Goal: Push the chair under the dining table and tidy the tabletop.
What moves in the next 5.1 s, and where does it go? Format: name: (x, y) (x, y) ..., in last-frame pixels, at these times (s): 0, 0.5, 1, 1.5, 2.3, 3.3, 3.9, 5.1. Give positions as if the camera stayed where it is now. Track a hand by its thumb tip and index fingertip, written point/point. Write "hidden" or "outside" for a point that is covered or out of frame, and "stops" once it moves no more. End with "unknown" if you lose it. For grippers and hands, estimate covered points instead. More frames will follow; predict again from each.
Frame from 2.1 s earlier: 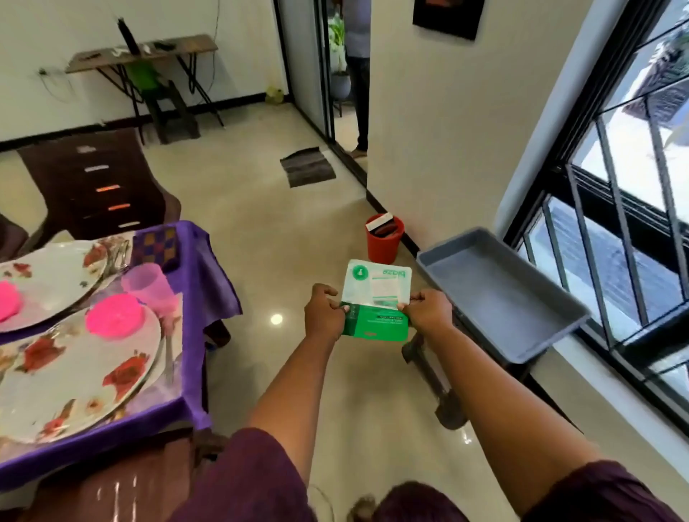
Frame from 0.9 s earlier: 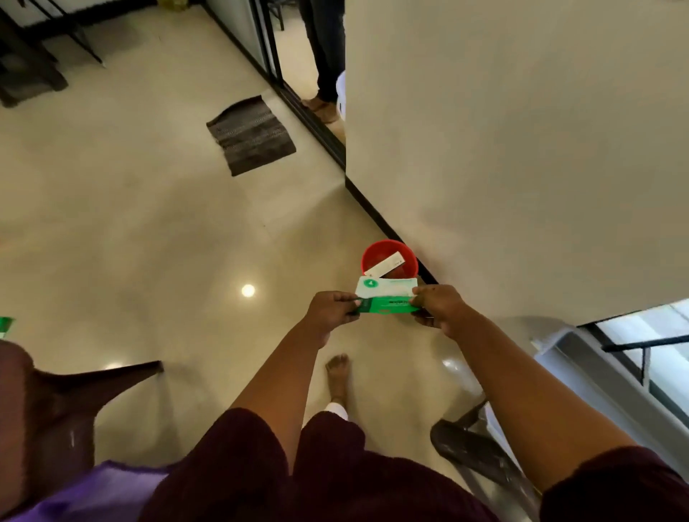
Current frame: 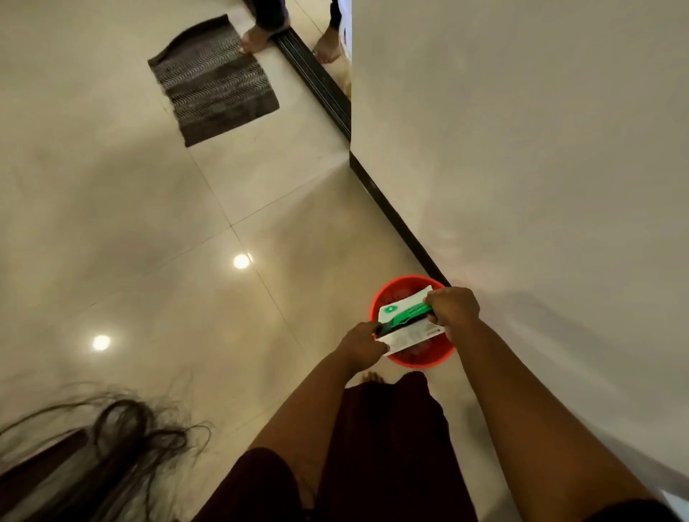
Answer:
left hand: (386, 345)/(382, 326) (380, 312)/(364, 278) (189, 255)/(146, 177) outside outside outside outside outside
right hand: (429, 303)/(426, 301) (421, 280)/(429, 286) (289, 221)/(300, 194) outside outside outside outside outside

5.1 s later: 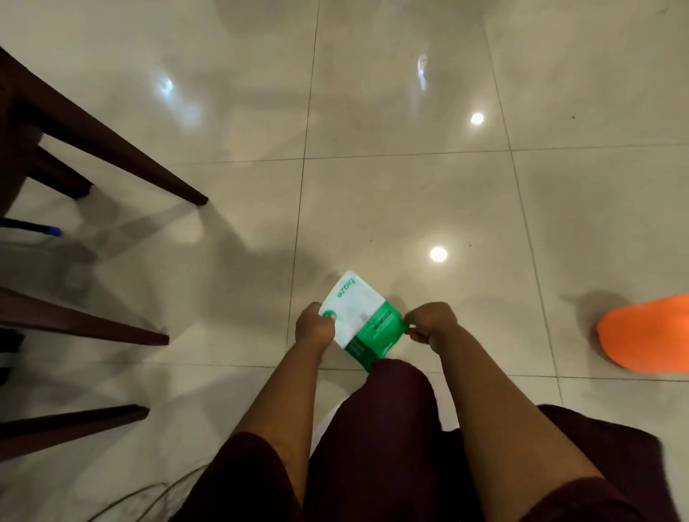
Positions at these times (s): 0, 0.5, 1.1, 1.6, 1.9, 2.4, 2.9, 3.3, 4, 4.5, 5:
green and white pouch: (362, 320) (227, 287) hidden hidden hidden hidden hidden hidden hidden hidden hidden
left hand: (329, 316)/(330, 313) (74, 297)/(93, 267) unknown

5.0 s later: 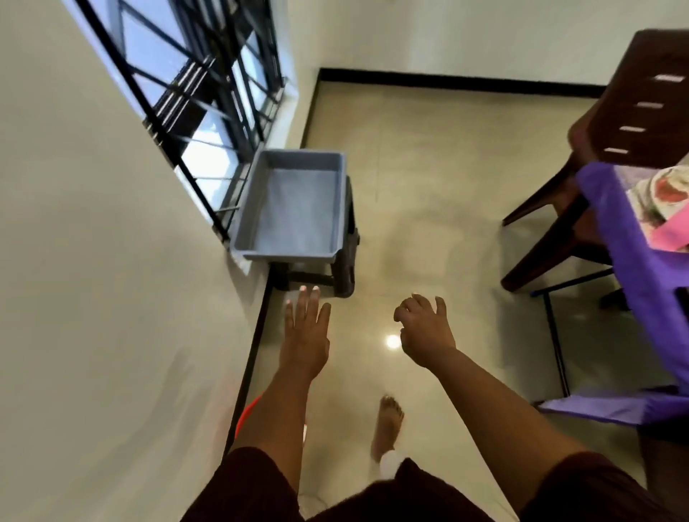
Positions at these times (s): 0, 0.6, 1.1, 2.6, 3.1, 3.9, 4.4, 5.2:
blue plastic wipes packet: hidden hidden hidden (603, 178) (603, 178) (606, 177) (590, 204) (587, 186)
left hand: (316, 345)/(322, 312) (393, 175)/(392, 144) (444, 99)/(437, 91) (590, 22)/(593, 25) (662, 31)/(664, 31) (621, 149)/(618, 148) (602, 176)/(606, 178) (596, 165)/(616, 170)
right hand: (411, 320)/(401, 306) (467, 179)/(460, 163) (487, 112)/(500, 96) (623, 22)/(618, 32) outside/(685, 42) (632, 157)/(628, 169) (598, 188)/(592, 199) (605, 171)/(602, 174)

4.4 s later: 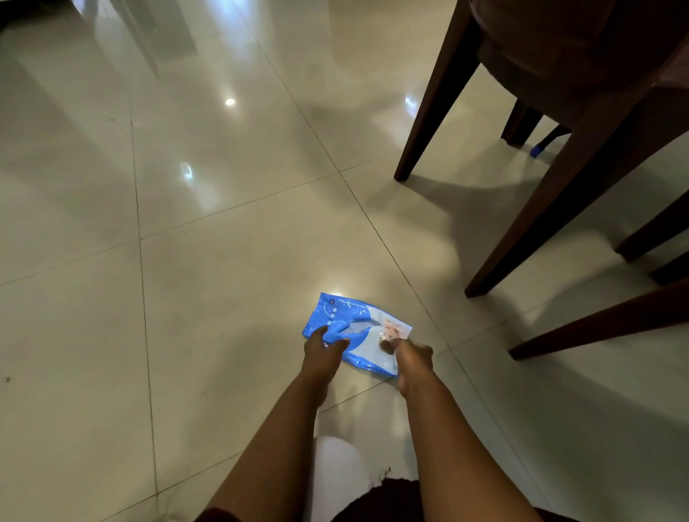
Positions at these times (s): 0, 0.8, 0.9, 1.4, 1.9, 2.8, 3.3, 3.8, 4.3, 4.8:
blue plastic wipes packet: (357, 335) (335, 360) (337, 353) (287, 329) hidden hidden hidden hidden hidden hidden
left hand: (347, 341)/(332, 327) (355, 381)/(351, 317) (359, 393)/(359, 309) unknown
right hand: (378, 341)/(392, 343) (354, 342)/(362, 349) (349, 330)/(358, 334) unknown

